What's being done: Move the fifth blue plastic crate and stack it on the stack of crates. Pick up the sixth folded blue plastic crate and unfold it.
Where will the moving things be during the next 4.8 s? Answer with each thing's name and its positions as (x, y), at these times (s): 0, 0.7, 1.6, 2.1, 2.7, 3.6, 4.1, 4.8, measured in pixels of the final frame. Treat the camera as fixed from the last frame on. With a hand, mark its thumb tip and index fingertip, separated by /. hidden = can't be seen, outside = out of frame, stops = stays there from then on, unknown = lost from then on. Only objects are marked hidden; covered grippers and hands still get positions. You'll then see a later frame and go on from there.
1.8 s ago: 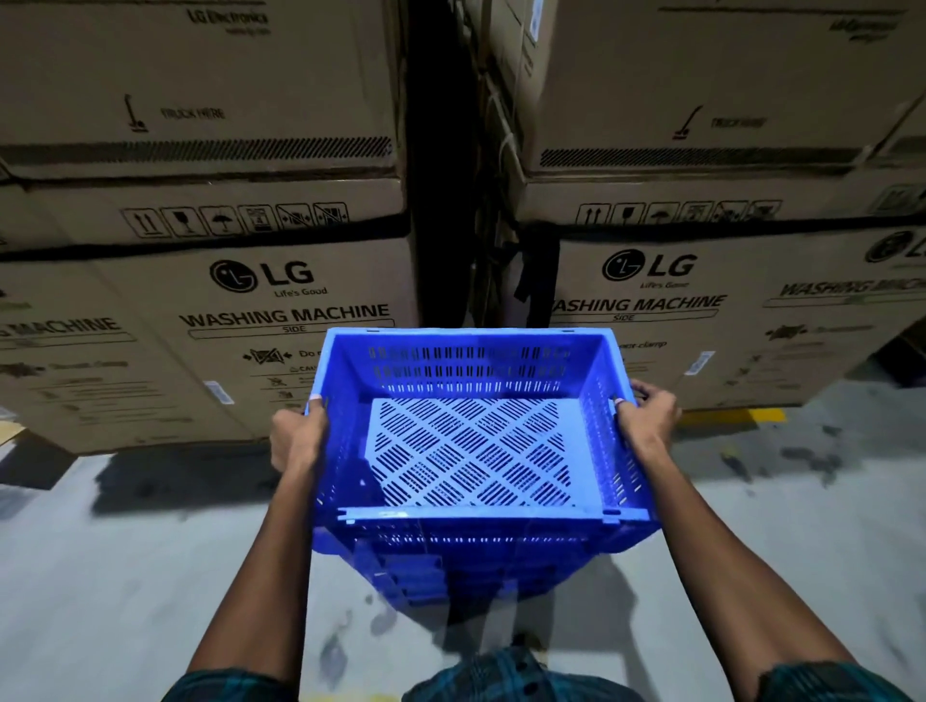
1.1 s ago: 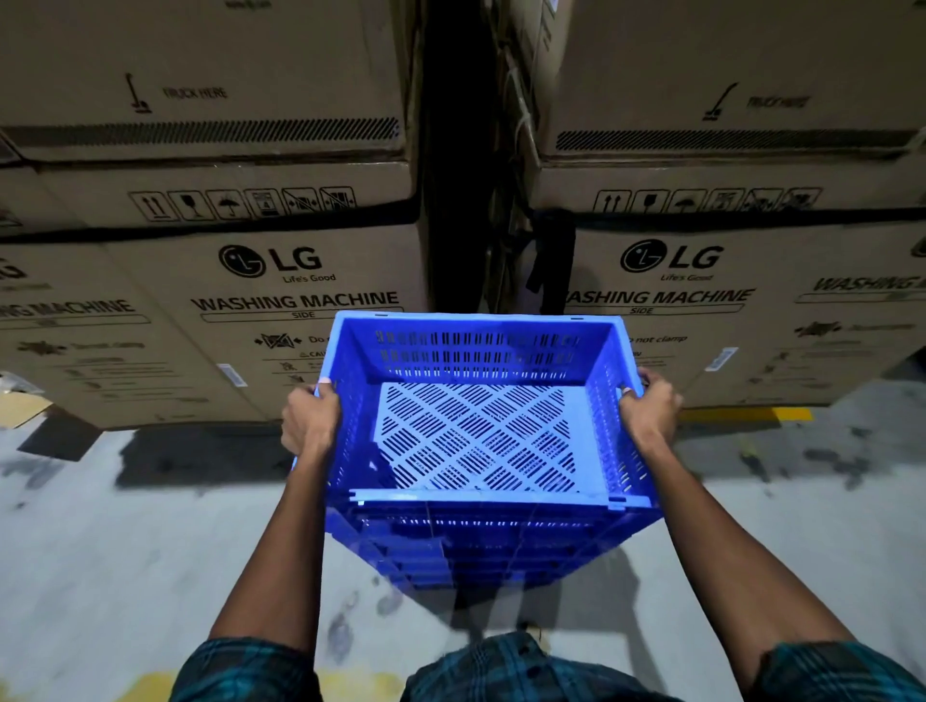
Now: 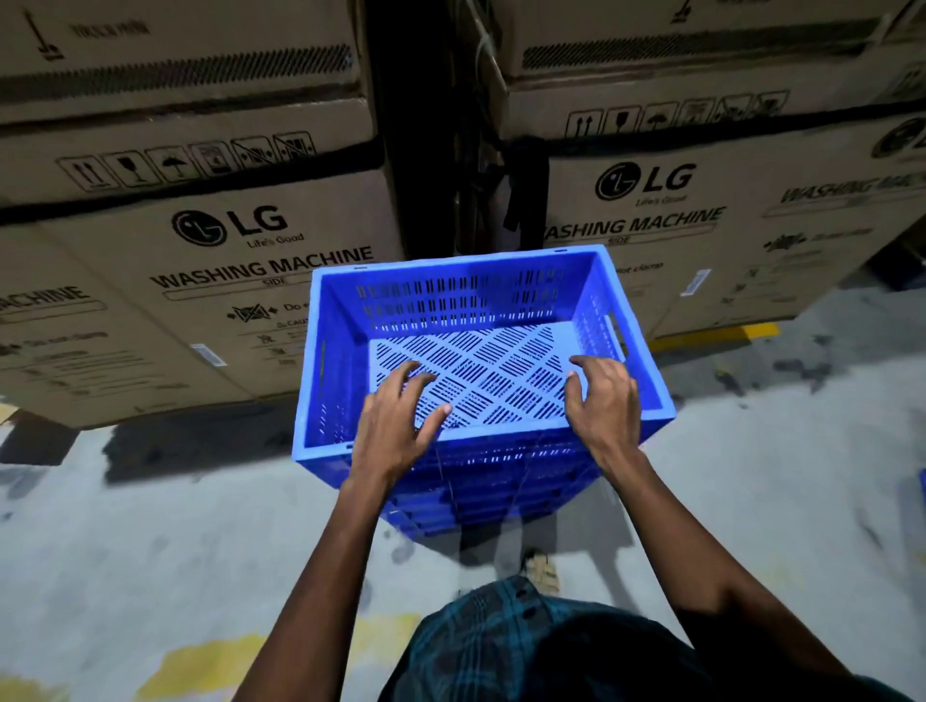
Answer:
blue plastic crate with lattice bottom: (475, 369) (477, 357) (477, 356) (480, 353) (496, 346) (496, 346) hidden hidden
left hand: (442, 401)/(427, 379) (443, 387)/(431, 396) (422, 395)/(414, 420) (478, 435)/(453, 428) (485, 446)/(477, 429) outside outside outside
right hand: (579, 374)/(579, 362) (581, 355)/(578, 362) (587, 379)/(588, 392) (569, 417)/(574, 407) (596, 463)/(609, 433) outside outside outside

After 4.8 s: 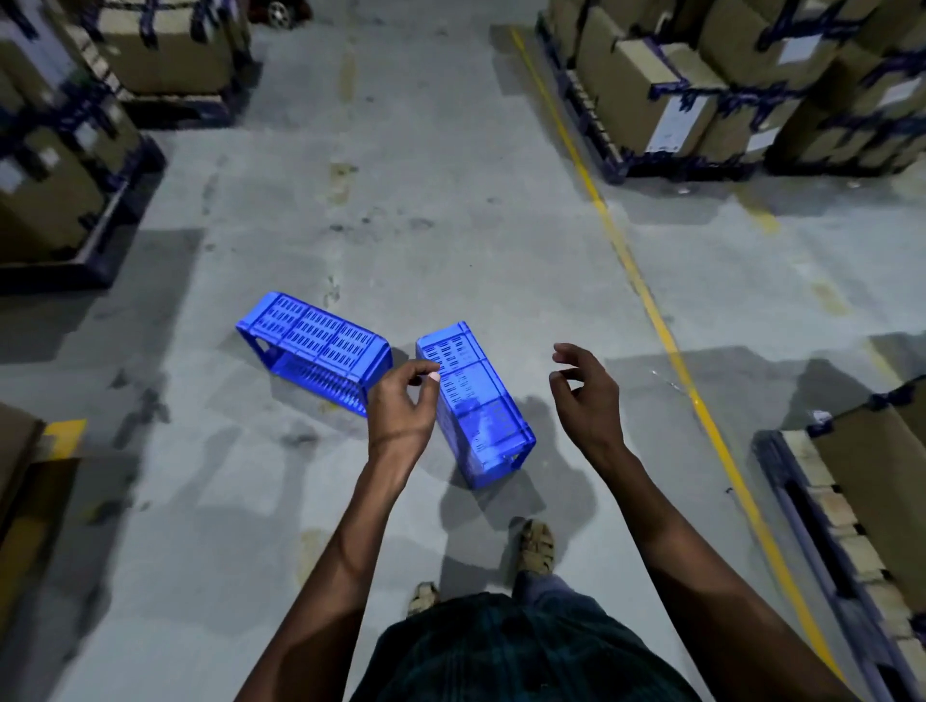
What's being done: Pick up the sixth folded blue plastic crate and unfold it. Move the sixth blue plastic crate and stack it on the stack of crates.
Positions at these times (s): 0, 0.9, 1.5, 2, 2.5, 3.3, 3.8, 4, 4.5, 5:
blue plastic crate with broken rim: (475, 405) (475, 405) (453, 400) (453, 408) (463, 450) (397, 437) (401, 516) (385, 562) outside outside
left hand: (433, 373)/(438, 366) (486, 391)/(482, 390) (497, 434)/(473, 434) (454, 412)/(434, 412) (470, 422)/(430, 415) (442, 426)/(414, 437) (420, 606)/(415, 698) outside outside unknown
right hand: (559, 375)/(557, 350) (544, 406)/(546, 398) (518, 434)/(520, 443) (483, 393)/(490, 391) (484, 385)/(480, 384) (499, 366)/(486, 371) (544, 492)/(557, 482) (528, 520)/(553, 503) (439, 633)/(451, 630) outside

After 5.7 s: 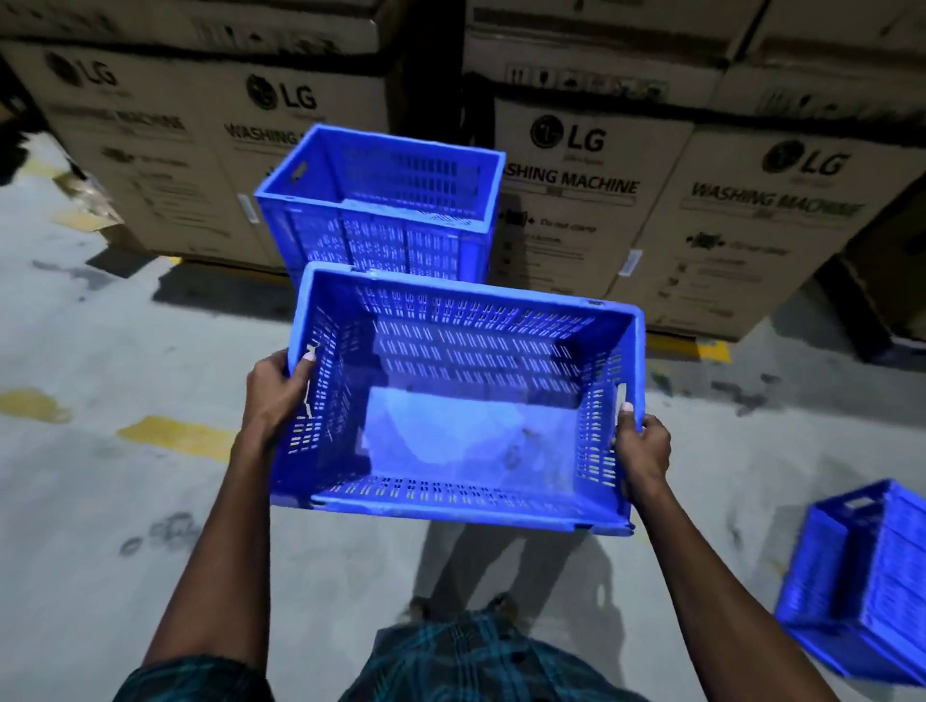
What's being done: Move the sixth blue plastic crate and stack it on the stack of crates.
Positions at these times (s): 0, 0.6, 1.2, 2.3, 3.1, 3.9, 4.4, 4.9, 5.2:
blue plastic crate with broken rim: (460, 405) (392, 375) (317, 337) (336, 181) (368, 136) (387, 140) (384, 138) (358, 109) (365, 115)
left hand: (309, 354)/(309, 365) (190, 383)/(191, 373) (69, 290)/(58, 303) (160, 109)/(154, 117) (245, 57)/(239, 58) (274, 70)/(265, 75) (275, 55)/(266, 61) (316, 120)/(287, 111) (314, 120)/(316, 109)
right hand: (631, 400)/(622, 429) (587, 368)/(578, 415) (488, 288)/(506, 294) (470, 138)/(478, 128) (476, 93)/(487, 83) (504, 94)/(511, 83) (470, 94)/(483, 88) (358, 110)/(379, 118) (368, 115)/(379, 115)

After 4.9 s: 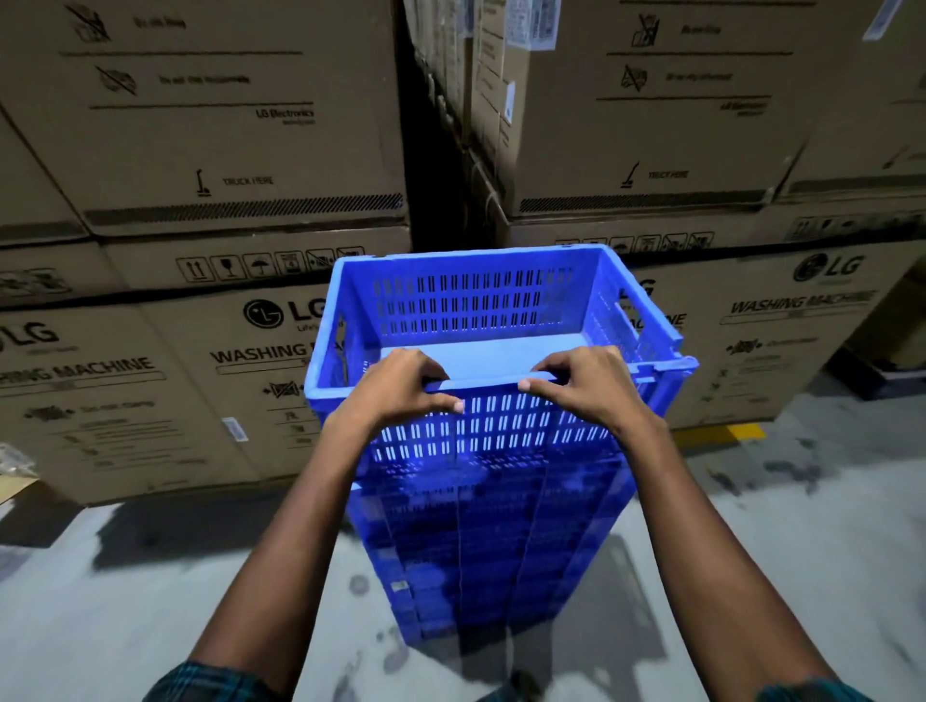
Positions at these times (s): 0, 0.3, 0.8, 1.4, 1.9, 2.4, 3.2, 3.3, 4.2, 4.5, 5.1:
left hand: (470, 406)/(419, 400) (458, 401)/(437, 374) (451, 404)/(415, 393) (459, 399)/(428, 387) (419, 448)/(334, 423) (398, 467)/(346, 452) (390, 461)/(349, 452) (391, 460)/(351, 452) (392, 465)/(355, 461) (391, 464)/(355, 464) (379, 470)/(351, 476)
right hand: (522, 378)/(535, 374) (528, 376)/(533, 369) (521, 377)/(524, 372) (539, 395)/(547, 372) (571, 445)/(612, 417) (605, 446)/(650, 443) (622, 435)/(655, 434) (622, 434)/(655, 432) (624, 450)/(650, 443) stops

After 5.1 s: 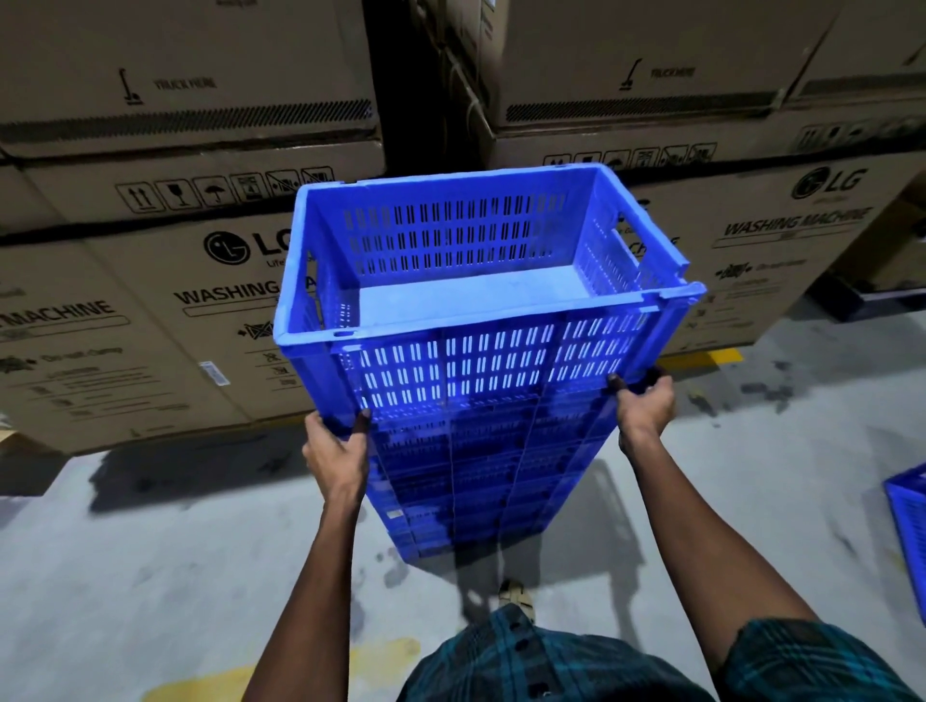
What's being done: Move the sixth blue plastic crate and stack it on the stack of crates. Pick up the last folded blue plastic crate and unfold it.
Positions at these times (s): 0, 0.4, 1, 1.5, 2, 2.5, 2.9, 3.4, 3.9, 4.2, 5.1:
blue plastic crate with solid bottom: (909, 527) (909, 527) (909, 527) (909, 527) (909, 527) (909, 527) (909, 527) (909, 527) (909, 527) (909, 527) outside
left hand: (366, 410)/(337, 416) (378, 411)/(347, 410) (375, 409)/(347, 414) (395, 434)/(331, 434) (565, 553)/(542, 528) (909, 687)/(893, 664) outside outside outside outside outside
right hand: (610, 378)/(639, 371) (616, 379)/(642, 370) (614, 380)/(641, 370) (603, 405)/(632, 392) (697, 558)/(716, 527) outside outside outside outside outside outside

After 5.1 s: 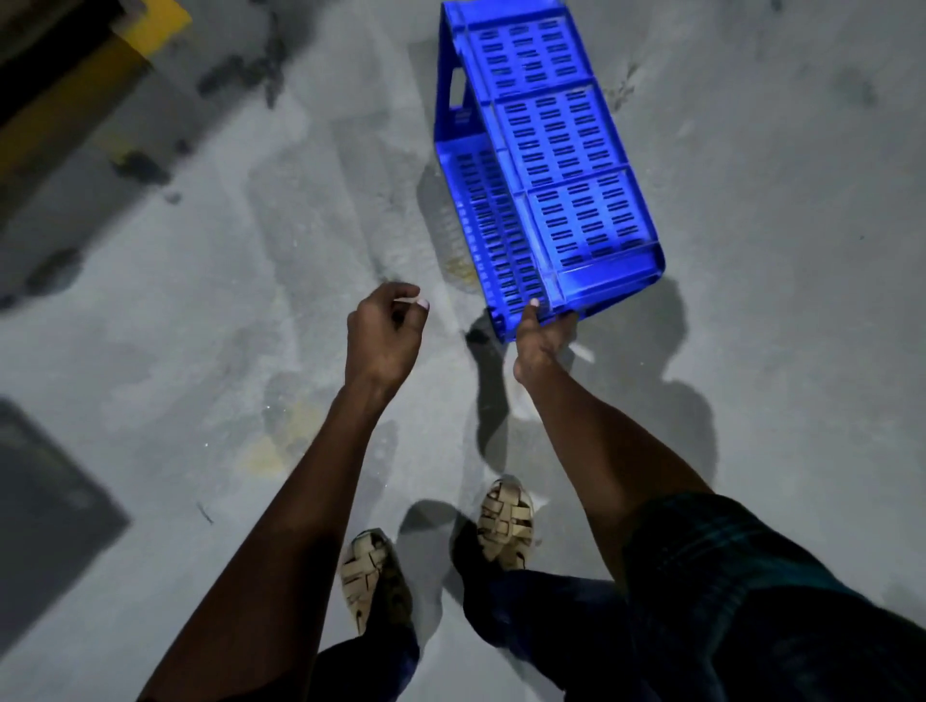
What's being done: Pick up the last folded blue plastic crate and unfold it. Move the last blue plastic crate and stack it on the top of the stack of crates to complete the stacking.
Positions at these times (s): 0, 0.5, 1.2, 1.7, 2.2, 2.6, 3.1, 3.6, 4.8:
blue plastic crate with solid bottom: (544, 166) (549, 198) (523, 392) (438, 418) (335, 360) (63, 444) outside outside hidden
left hand: (420, 300)/(418, 293) (437, 298)/(432, 289) (467, 550)/(441, 466) outside unknown
right hand: (526, 304)/(552, 312) (578, 273)/(593, 290) (608, 381)/(602, 371) (535, 328)/(527, 403) unknown

